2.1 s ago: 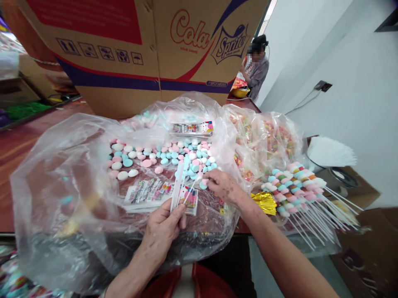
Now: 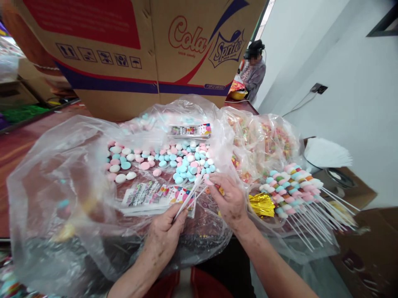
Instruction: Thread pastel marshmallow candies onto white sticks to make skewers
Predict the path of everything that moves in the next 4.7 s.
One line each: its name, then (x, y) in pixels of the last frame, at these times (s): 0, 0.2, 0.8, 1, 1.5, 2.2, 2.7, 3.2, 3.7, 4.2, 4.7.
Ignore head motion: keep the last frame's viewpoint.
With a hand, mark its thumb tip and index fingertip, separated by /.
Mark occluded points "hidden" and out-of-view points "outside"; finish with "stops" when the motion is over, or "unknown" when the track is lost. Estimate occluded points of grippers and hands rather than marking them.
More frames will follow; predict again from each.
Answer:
bunch of white sticks: (187, 201) (185, 197) (186, 194) (187, 196) (188, 194) (177, 191) (177, 190) (177, 190) (179, 191) (187, 194) (188, 197)
white skewer stick: (198, 197) (196, 196) (199, 195) (199, 196) (197, 197) (189, 190) (189, 190) (189, 190) (191, 190) (198, 193) (200, 194)
pink and blue marshmallow: (210, 181) (207, 182) (210, 179) (210, 178) (208, 185) (186, 196) (186, 195) (186, 195) (188, 196) (194, 199) (195, 200)
left hand: (187, 211)/(190, 214) (187, 210)/(186, 221) (192, 208)/(190, 222) (191, 209)/(191, 222) (192, 208)/(192, 220) (183, 205)/(181, 221) (182, 205)/(181, 222) (183, 204)/(181, 221) (184, 205)/(183, 220) (189, 208)/(190, 216) (191, 208)/(187, 224)
right hand: (212, 185)/(206, 181) (211, 188)/(203, 182) (221, 177)/(214, 173) (216, 177)/(211, 174) (213, 186)/(207, 183) (214, 184)/(209, 184) (213, 188)/(211, 189) (210, 189)/(208, 191) (210, 190)/(205, 187) (213, 182)/(213, 180) (214, 180)/(213, 177)

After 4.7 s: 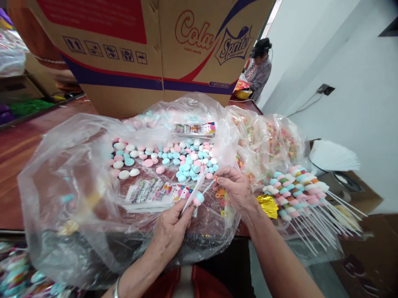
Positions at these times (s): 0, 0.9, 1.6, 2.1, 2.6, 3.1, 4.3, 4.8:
bunch of white sticks: (192, 195) (179, 187) (176, 186) (176, 187) (181, 187) (188, 190) (190, 189) (186, 187)
white skewer stick: (203, 193) (191, 189) (189, 187) (188, 187) (193, 188) (198, 191) stops
pink and blue marshmallow: (198, 199) (188, 195) (187, 193) (186, 193) (190, 194) (194, 195) stops
pink and white marshmallow: hidden hidden hidden (202, 182) (212, 175) (213, 172) (202, 182) (200, 184)
orange gummy ring: (216, 178) (191, 188) (189, 185) (189, 186) (193, 187) (199, 189) (198, 190) (196, 191)
left hand: (194, 207)/(190, 223) (186, 203)/(184, 218) (183, 202)/(182, 216) (183, 201)/(183, 215) (187, 203)/(185, 218) (192, 204)/(191, 214) (192, 205)/(190, 216) (190, 204)/(188, 217)
right hand: (218, 179)/(217, 176) (215, 172)/(211, 173) (209, 185)/(202, 185) (203, 182)/(200, 181) (209, 176)/(210, 176) (214, 171)/(215, 169) (209, 186)/(197, 178) (222, 181)/(215, 177)

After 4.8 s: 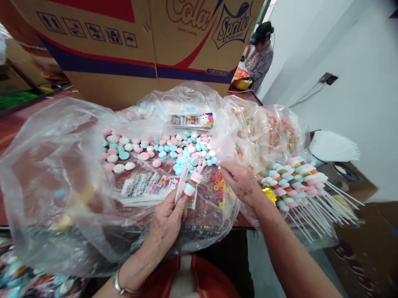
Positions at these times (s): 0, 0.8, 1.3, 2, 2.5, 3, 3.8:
bunch of white sticks: (182, 180) (183, 179) (184, 181) (192, 185) (190, 187) (186, 185) (176, 180)
pink and white marshmallow: (197, 177) (197, 177) (199, 178) (203, 181) (201, 181) (201, 181) (193, 175)
red-orange gummy ring: hidden hidden hidden (213, 171) (206, 178) (206, 176) (196, 170)
right hand: (220, 173)/(212, 169) (216, 177)/(214, 181) (214, 180)/(210, 181) (215, 176)/(213, 170) (210, 182)/(203, 179) (211, 176)/(210, 174) (229, 159)/(222, 158)

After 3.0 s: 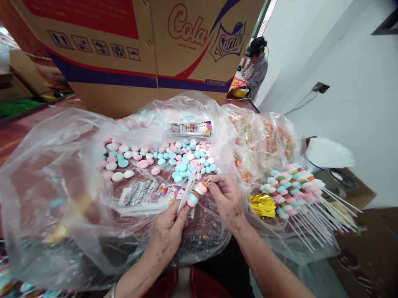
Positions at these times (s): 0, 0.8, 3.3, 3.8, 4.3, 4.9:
bunch of white sticks: (186, 193) (176, 188) (171, 187) (172, 189) (180, 191) (186, 190)
white skewer stick: (197, 194) (190, 189) (186, 187) (185, 189) (191, 193) (196, 193)
pink and blue marshmallow: (192, 199) (186, 196) (183, 195) (182, 196) (188, 199) (191, 199)
pink and white marshmallow: (200, 189) (193, 183) (188, 182) (188, 183) (195, 187) (199, 188)
orange gummy ring: (196, 195) (189, 190) (185, 189) (185, 190) (192, 193) (195, 193)
red-orange gummy ring: (205, 184) (196, 177) (190, 175) (191, 176) (199, 181) (203, 182)
left hand: (189, 208)/(187, 221) (183, 205)/(183, 220) (180, 204)/(180, 216) (180, 204)/(181, 217) (185, 206)/(184, 220) (189, 206)/(187, 219)
right hand: (211, 184)/(210, 182) (229, 167)/(221, 166) (199, 173)/(197, 174) (200, 181)/(193, 176) (208, 173)/(210, 170) (213, 174)/(214, 169)

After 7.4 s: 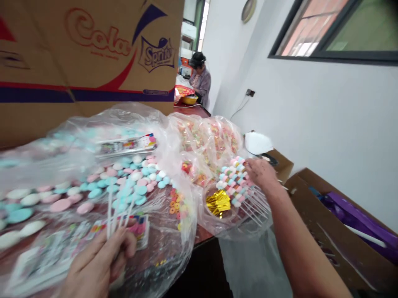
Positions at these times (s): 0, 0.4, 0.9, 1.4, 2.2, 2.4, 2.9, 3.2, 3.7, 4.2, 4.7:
bunch of white sticks: (116, 217) (122, 224) (102, 234) (119, 226) (116, 226) (117, 226) (125, 226) (129, 225) (133, 223) (129, 224) (126, 224)
white skewer stick: (245, 169) (256, 176) stops
white skewer stick: (129, 214) (138, 214) (126, 214) (135, 219) (131, 223) (131, 223) (141, 218) (144, 218) (143, 218) (139, 225) (141, 220)
blue marshmallow: hidden hidden hidden hidden (155, 199) (153, 199) (155, 191) (157, 189) (154, 195) (144, 213) (141, 221)
left hand: (132, 225)/(132, 247) (131, 233)/(128, 254) (117, 243)/(122, 247) (125, 241)/(125, 263) (123, 243)/(124, 262) (124, 243)/(124, 263) (129, 246)/(128, 268) (132, 244)/(129, 266) (133, 244)/(131, 262) stops
right hand: (251, 164)/(250, 165) (174, 194)/(172, 195) (143, 207)/(130, 205) (161, 204)/(152, 200) (158, 199)/(150, 198) (156, 202)/(151, 201) (155, 190)/(156, 185) (157, 189)/(158, 185) (154, 196)/(147, 190) (149, 216)/(132, 209) (178, 198)/(175, 201)

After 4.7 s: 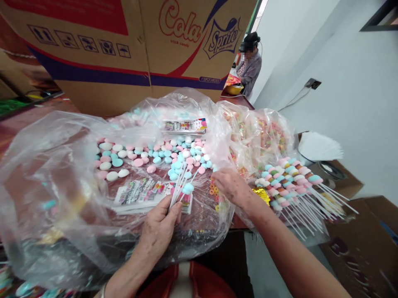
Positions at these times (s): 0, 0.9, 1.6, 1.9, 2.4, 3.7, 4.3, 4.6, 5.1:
bunch of white sticks: (177, 187) (187, 189) (190, 191) (191, 192) (190, 192) (180, 186) (177, 190) (180, 189) (186, 189)
white skewer stick: (188, 188) (194, 193) (196, 194) (196, 194) (196, 195) (189, 187) (189, 189) (191, 189) (194, 192)
blue marshmallow: (188, 189) (195, 193) (196, 194) (197, 194) (197, 195) (189, 187) (189, 190) (191, 190) (195, 192)
left hand: (181, 202)/(179, 216) (185, 207)/(184, 218) (186, 208)/(188, 212) (185, 207)/(188, 212) (185, 208)/(189, 211) (183, 204)/(179, 219) (180, 206)/(179, 219) (183, 205)/(182, 217) (186, 206)/(184, 219)
right hand: (217, 179)/(213, 182) (208, 177)/(206, 174) (211, 175)/(210, 171) (212, 177)/(209, 172) (212, 179)/(209, 176) (237, 152)/(231, 146) (218, 182)/(212, 185) (214, 176)/(211, 177) (210, 179)/(204, 177)

